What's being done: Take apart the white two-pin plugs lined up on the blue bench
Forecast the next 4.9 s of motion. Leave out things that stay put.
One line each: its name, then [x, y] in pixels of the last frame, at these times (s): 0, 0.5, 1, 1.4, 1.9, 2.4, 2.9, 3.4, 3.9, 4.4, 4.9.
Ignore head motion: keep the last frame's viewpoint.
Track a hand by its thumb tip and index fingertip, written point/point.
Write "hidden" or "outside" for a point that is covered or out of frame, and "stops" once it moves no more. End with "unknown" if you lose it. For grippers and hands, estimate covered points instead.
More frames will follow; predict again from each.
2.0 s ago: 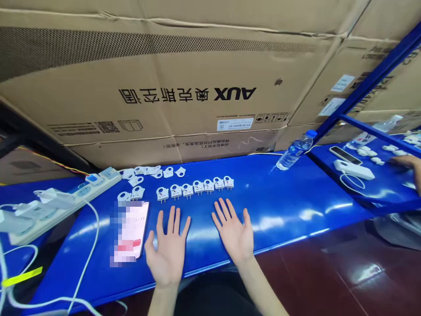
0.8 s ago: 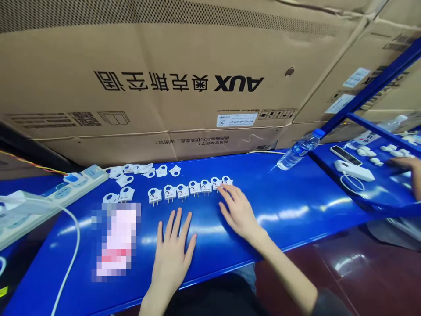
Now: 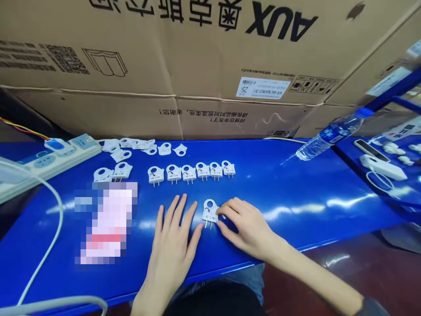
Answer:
white two-pin plug: [210, 212] [207, 215] [208, 212] [208, 212] [201, 209] [189, 204] [194, 209] [225, 165] [230, 168] stops
white two-pin plug: [228, 169] [228, 169] [228, 169] [229, 167] [222, 176] [204, 213] [205, 207] [205, 206] [204, 207] [209, 222] [211, 222]
left hand: [200, 224]/[199, 201] [199, 223]/[197, 203] [200, 223]/[198, 203] [201, 225]/[201, 202] [195, 222]/[197, 212] [186, 219]/[186, 207] [193, 226]/[198, 217] [199, 226]/[201, 210] [196, 227]/[205, 214] [194, 229]/[206, 223] [199, 230]/[207, 223]
right hand: [220, 221]/[218, 216] [203, 210]/[202, 209] [219, 196]/[217, 198] [233, 172]/[230, 167] [227, 180]/[226, 180] [206, 223]/[207, 216] [208, 212]/[204, 206] [233, 173]/[230, 170] [236, 174]/[232, 171] [204, 212]/[204, 212] [206, 218]/[208, 214]

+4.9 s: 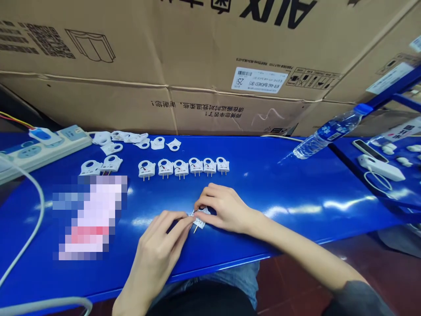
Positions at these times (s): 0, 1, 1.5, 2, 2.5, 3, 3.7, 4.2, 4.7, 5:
white two-pin plug: [200, 219] [194, 208] [193, 208] [235, 155] [235, 164] stops
white two-pin plug: [209, 165] [209, 165] [209, 165] [209, 165] [209, 165] [209, 165] [209, 164] [196, 182] [189, 206] [191, 208]
left hand: [185, 226]/[195, 219] [187, 223]/[192, 217] [188, 223]/[193, 217] [189, 223]/[190, 210] [191, 223]/[193, 210] [190, 224]/[192, 212] [190, 223]/[192, 211] [190, 223]/[185, 201] [183, 222]/[190, 209] [186, 223]/[191, 213]
right hand: [194, 214]/[197, 210] [204, 201]/[203, 197] [196, 223]/[199, 212] [236, 158]/[238, 158] [240, 169]/[239, 167] [236, 169]/[233, 167] [215, 176]/[211, 169] [204, 190]/[201, 187] [195, 206]/[192, 205] [190, 210]/[191, 206]

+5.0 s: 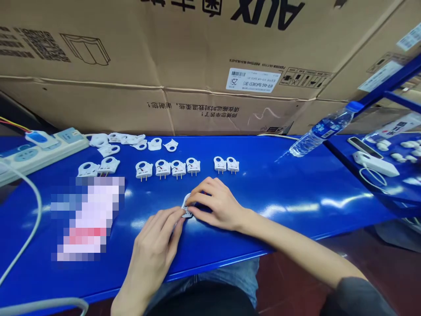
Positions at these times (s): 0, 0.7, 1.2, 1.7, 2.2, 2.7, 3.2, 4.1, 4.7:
white two-pin plug: [187, 206] [185, 203] [183, 203] [206, 164] stops
white two-pin plug: [193, 165] [193, 165] [193, 165] [193, 165] [193, 165] [192, 174] [182, 191] [187, 207] [187, 206]
left hand: [183, 222]/[188, 212] [182, 220]/[183, 211] [181, 219]/[179, 210] [185, 221]/[184, 207] [185, 221]/[187, 208] [186, 221]/[188, 207] [182, 220]/[180, 198] [178, 221]/[189, 208] [179, 220]/[187, 209]
right hand: [187, 208]/[188, 205] [201, 201]/[199, 200] [190, 214]/[192, 205] [213, 171]/[213, 169] [210, 169]/[209, 163] [197, 179]/[196, 175] [187, 202]/[187, 196] [187, 206]/[188, 206] [197, 196]/[196, 198]

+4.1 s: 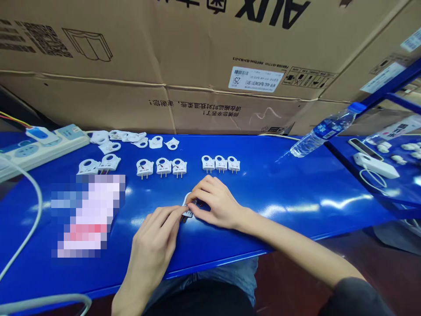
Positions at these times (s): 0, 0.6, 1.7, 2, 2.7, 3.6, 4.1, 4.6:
white two-pin plug: [188, 205] [188, 204] [182, 201] [193, 173] [194, 163] stops
white two-pin plug: [179, 166] [179, 166] [179, 166] [179, 166] [179, 166] [169, 188] [177, 198] [181, 208]
left hand: [179, 219]/[190, 206] [180, 218]/[188, 207] [179, 218]/[178, 206] [182, 218]/[182, 204] [184, 220]/[187, 208] [175, 214]/[165, 193] [173, 216]/[182, 200] [174, 219]/[181, 205]
right hand: [188, 204]/[189, 204] [198, 194]/[197, 197] [190, 209]/[190, 205] [199, 180]/[200, 179] [194, 170]/[194, 165] [178, 195]/[178, 191] [179, 195]/[175, 194] [180, 199]/[180, 197]

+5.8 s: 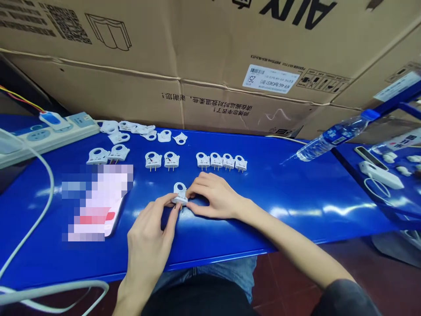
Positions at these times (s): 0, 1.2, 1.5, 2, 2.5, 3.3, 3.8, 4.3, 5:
white two-pin plug: [180, 194] [186, 160] stops
white two-pin plug: [171, 160] [171, 160] [170, 160] [177, 189] [187, 197] [176, 191] [170, 176] [174, 160] [174, 160]
left hand: [179, 207]/[177, 195] [180, 212]/[181, 197] [179, 213]/[181, 198] [172, 209]/[170, 194] [182, 212]/[188, 202] [173, 206]/[174, 198] [167, 186]/[168, 183] [168, 167]/[170, 162] [156, 177]/[156, 170]
right hand: [186, 205]/[189, 200] [178, 171]/[178, 162] [173, 169]/[173, 162] [181, 200]/[180, 196] [187, 197]/[186, 197] [201, 189]/[200, 192] [200, 189]/[196, 189] [200, 190]/[199, 191] [198, 198]/[205, 188]

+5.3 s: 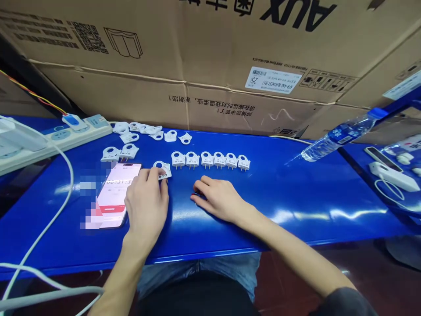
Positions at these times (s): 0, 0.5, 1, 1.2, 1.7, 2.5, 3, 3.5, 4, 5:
white two-pin plug: [162, 170] [185, 176] [195, 181] [196, 182] [166, 173] [164, 166] [166, 162] stops
left hand: [164, 178]/[165, 172] [181, 187]/[185, 181] [191, 194]/[196, 187] [191, 194]/[197, 189] [166, 183]/[166, 180] [170, 178]/[170, 173] [173, 180]/[170, 165] [175, 182]/[172, 166] [185, 187]/[189, 181] [190, 192]/[190, 181]
right hand: [192, 197]/[197, 193] [199, 180]/[196, 179] [199, 181]/[196, 180] [199, 181]/[197, 182] [205, 183]/[205, 184] [190, 208]/[196, 189] [187, 203]/[192, 184] [186, 194]/[190, 191] [198, 185]/[197, 184] [200, 183]/[193, 179]

